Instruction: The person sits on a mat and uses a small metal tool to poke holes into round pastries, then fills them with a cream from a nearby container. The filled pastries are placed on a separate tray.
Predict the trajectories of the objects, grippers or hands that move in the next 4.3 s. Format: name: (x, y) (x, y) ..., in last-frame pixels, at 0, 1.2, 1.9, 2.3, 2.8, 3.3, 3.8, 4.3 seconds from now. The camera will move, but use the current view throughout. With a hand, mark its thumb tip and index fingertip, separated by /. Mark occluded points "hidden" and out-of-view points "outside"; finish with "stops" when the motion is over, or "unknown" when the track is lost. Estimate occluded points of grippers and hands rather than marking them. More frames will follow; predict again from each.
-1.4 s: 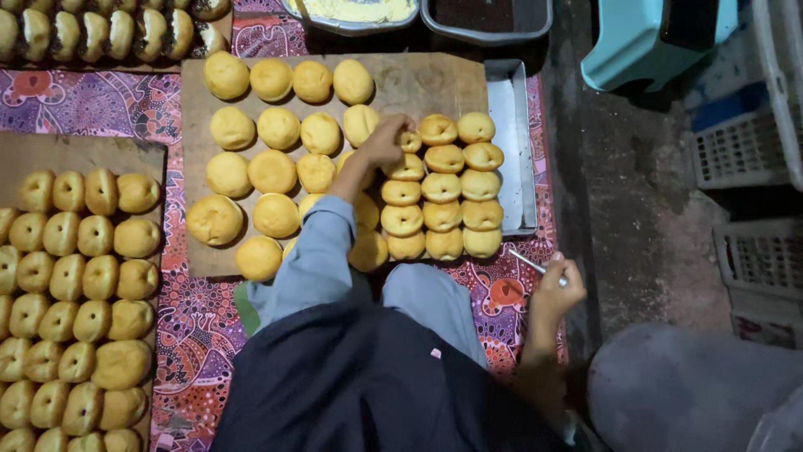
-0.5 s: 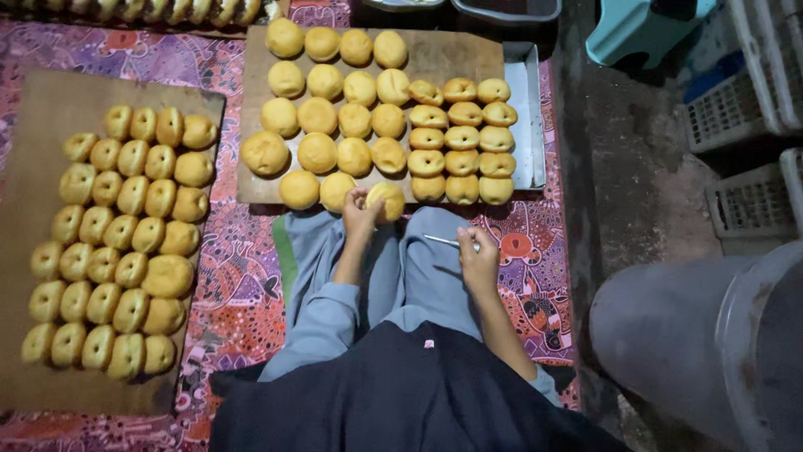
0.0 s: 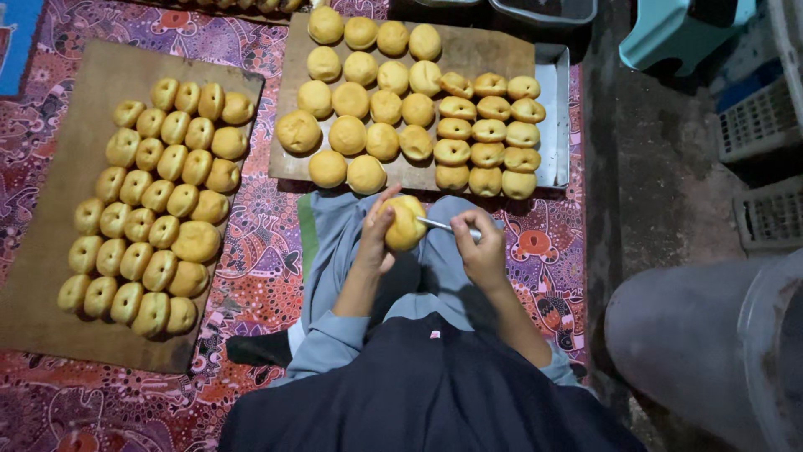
small metal poking tool: (447, 227) (438, 216) (528, 201) (541, 239) (523, 230) (456, 209) (466, 227) (468, 230)
round golden pastry: (403, 222) (423, 229) (421, 171) (415, 163) stops
round golden pastry: (417, 143) (417, 143) (417, 143) (420, 137) (420, 103) (411, 187) (424, 209) (434, 219)
left hand: (390, 208)/(398, 188) (411, 211)/(416, 209) (409, 180)/(430, 168) (412, 169)/(422, 133) (428, 115)/(409, 98) (395, 171)/(402, 157) (426, 195)/(426, 179) (438, 204)/(436, 193)
right hand: (456, 219)/(458, 225) (441, 203)/(444, 216) (543, 186)/(540, 195) (556, 227)/(554, 232) (533, 217)/(528, 223) (464, 210)/(467, 211) (477, 216)/(473, 220) (466, 214)/(466, 227)

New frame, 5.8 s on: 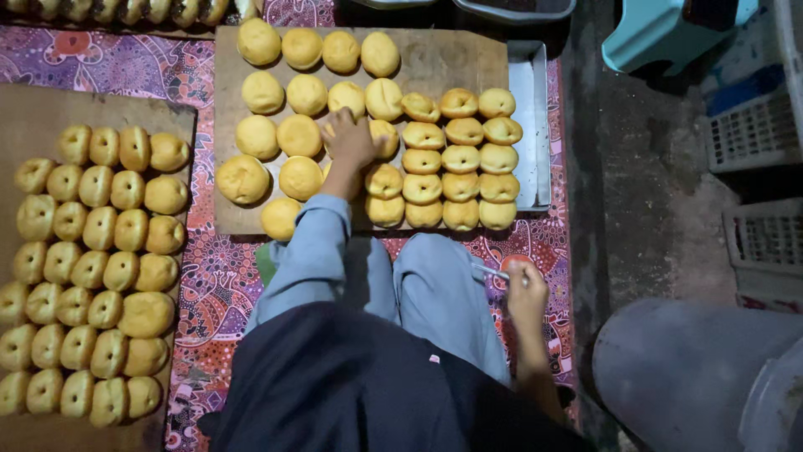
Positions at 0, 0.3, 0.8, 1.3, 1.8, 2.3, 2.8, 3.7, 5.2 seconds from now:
small metal poking tool: (499, 274) (448, 240) (423, 290) (447, 306) (435, 270) (440, 200) (504, 208) (430, 212) (403, 278)
round golden pastry: (381, 138) (370, 144) (378, 254) (409, 294) (403, 264) (377, 174) (384, 156) hidden (371, 151)
round golden pastry: (384, 99) (384, 99) (384, 99) (384, 99) (384, 99) (384, 99) (384, 99) (364, 160) (355, 283)
left hand: (382, 137)/(365, 112) (383, 149)/(360, 127) (355, 241)/(364, 218) (390, 276)/(406, 256) (379, 248)/(389, 235) (369, 187)/(379, 158) (385, 168)/(388, 140) (352, 159)/(344, 140) (350, 267)/(342, 245)
right hand: (514, 265)/(506, 269) (456, 240)/(454, 239) (432, 290)/(435, 290) (451, 288)/(446, 298) (432, 253)/(429, 254) (456, 182)/(457, 187) (524, 195)/(517, 200) (434, 215)/(434, 210) (404, 263)/(404, 262)

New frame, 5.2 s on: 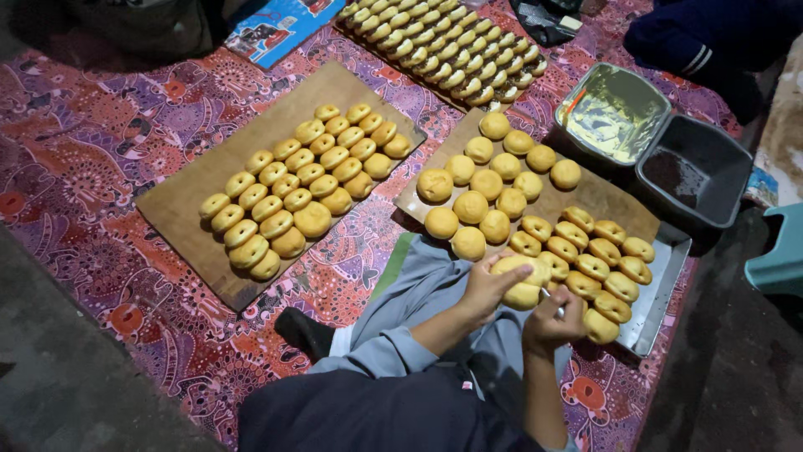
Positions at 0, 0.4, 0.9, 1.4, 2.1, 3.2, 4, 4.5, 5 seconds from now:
small metal poking tool: (552, 301) (542, 301) (539, 306) (580, 298) (645, 366) (568, 286) (569, 313) (566, 316) (555, 309)
round golden pastry: (519, 281) (511, 289) (515, 296) (540, 270) (555, 213) stops
round golden pastry: (566, 175) (566, 175) (566, 175) (566, 175) (574, 181) (536, 257) (539, 298) (537, 307) (530, 307)
left hand: (525, 267)/(521, 255) (525, 275)/(525, 268) (507, 272)/(516, 274) (527, 288)/(543, 254) (569, 187)/(563, 177) (533, 243)/(539, 236) (541, 282)/(544, 274) (545, 288)/(548, 287) (529, 282)/(535, 285)
right hand: (564, 289)/(558, 293) (540, 289)/(530, 293) (538, 290)/(530, 296) (605, 298)/(601, 297) (670, 366)/(655, 367) (585, 281)/(581, 289) (579, 300)/(577, 306) (562, 298)/(557, 307) (550, 294)/(545, 305)

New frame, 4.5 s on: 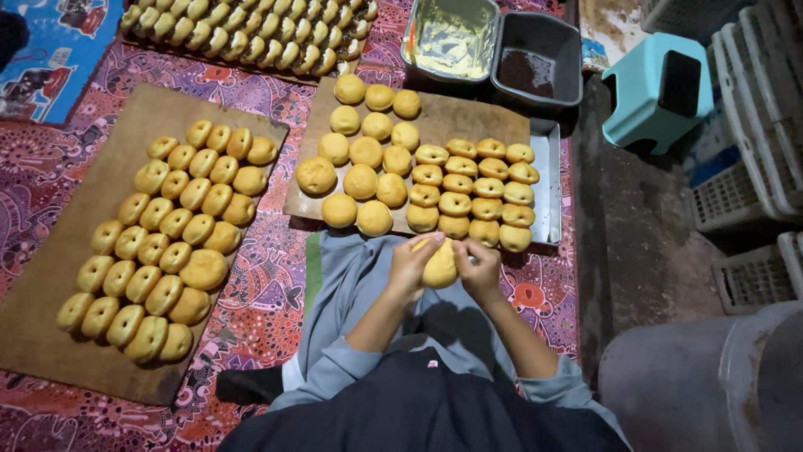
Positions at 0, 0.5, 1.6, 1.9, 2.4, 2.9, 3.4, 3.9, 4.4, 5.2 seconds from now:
small metal poking tool: (467, 256) (458, 252) (416, 255) (417, 254) (430, 260) (436, 257) (478, 249) (454, 304) (447, 300) (442, 248)
round golden pastry: (437, 262) (433, 264) (390, 269) (391, 266) (399, 270) (408, 268) (405, 216) (436, 155) (442, 149) (442, 149)
left hand: (440, 239)/(444, 236) (425, 238)/(433, 237) (382, 241)/(387, 239) (383, 240)/(387, 238) (399, 243)/(403, 240) (410, 250)/(411, 245) (405, 238)/(406, 201) (437, 169)/(451, 148) (377, 208)/(369, 204) (363, 214)/(367, 210)
right hand: (457, 242)/(457, 251) (448, 242)/(448, 252) (409, 245)/(412, 252) (414, 242)/(415, 250) (420, 249)/(419, 254) (432, 244)/(432, 246) (483, 233)/(480, 242) (443, 293)/(447, 301) (440, 289)/(444, 296) (445, 249)/(444, 249)

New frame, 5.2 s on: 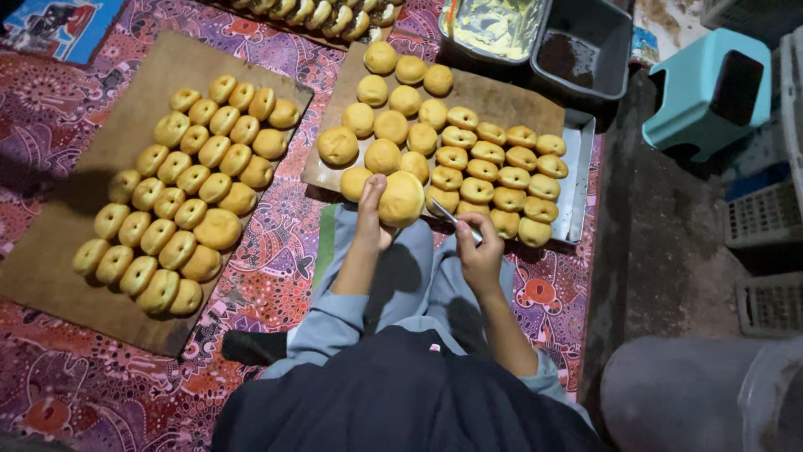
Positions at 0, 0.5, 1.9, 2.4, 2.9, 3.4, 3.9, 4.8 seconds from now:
small metal poking tool: (457, 221) (470, 256) (484, 252) (472, 253) (461, 255) (516, 316) (498, 289) (476, 262)
round golden pastry: (399, 198) (456, 236) (472, 255) (463, 249) (400, 220) (412, 198) (402, 200) (402, 200)
round golden pastry: (413, 167) (413, 167) (413, 167) (413, 167) (413, 167) (413, 167) (422, 165) (448, 264)
left hand: (380, 180)/(383, 177) (454, 222)/(456, 213) (458, 233)/(463, 232) (447, 233)/(449, 230) (400, 242)/(402, 208) (408, 208)/(422, 189) (428, 173)/(418, 155) (457, 266)/(466, 242)
right hand: (460, 223)/(459, 222) (475, 245)/(477, 250) (478, 243)/(478, 249) (467, 234)/(469, 241) (476, 243)/(475, 250) (530, 308)/(526, 315) (490, 276)/(489, 283) (473, 248)/(476, 256)

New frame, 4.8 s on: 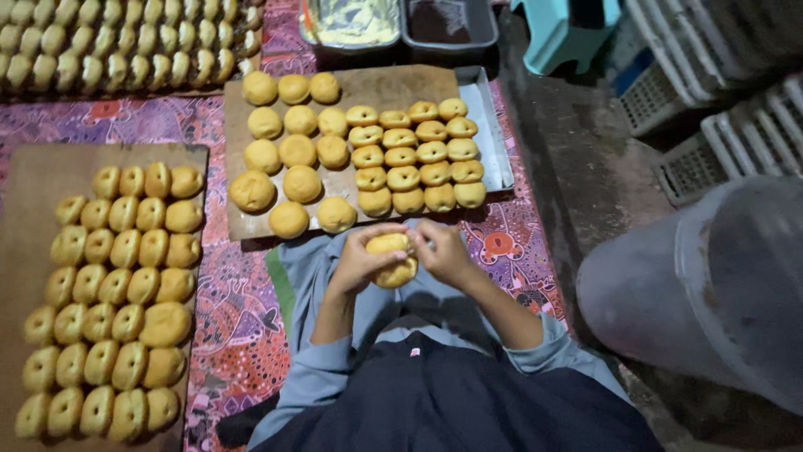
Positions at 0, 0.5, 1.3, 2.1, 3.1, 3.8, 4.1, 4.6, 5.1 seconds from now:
small metal poking tool: (419, 245) (431, 236) (420, 239) hidden (416, 278) (306, 239) (327, 257) (377, 245) (378, 242)
round golden pastry: (390, 259) (396, 239) (401, 251) (300, 210) (315, 182) stops
round golden pastry: (333, 151) (333, 151) (333, 151) (333, 151) (330, 153) (256, 262) (289, 287) (346, 269) (341, 268)
left hand: (402, 255)/(404, 229) (395, 223)/(394, 215) (391, 233)/(396, 229) (310, 228)/(301, 195) (342, 156)/(318, 136) (240, 253)/(244, 231) (299, 264)/(297, 249) (351, 239)/(355, 232) (348, 242)/(352, 236)
right hand: (410, 233)/(417, 239) (431, 218)/(433, 225) (413, 228)/(418, 238) (328, 245)/(335, 250) (430, 259)/(422, 266) (313, 234)/(314, 235) (315, 253)/(322, 257) (360, 238)/(366, 248) (367, 232)/(360, 235)

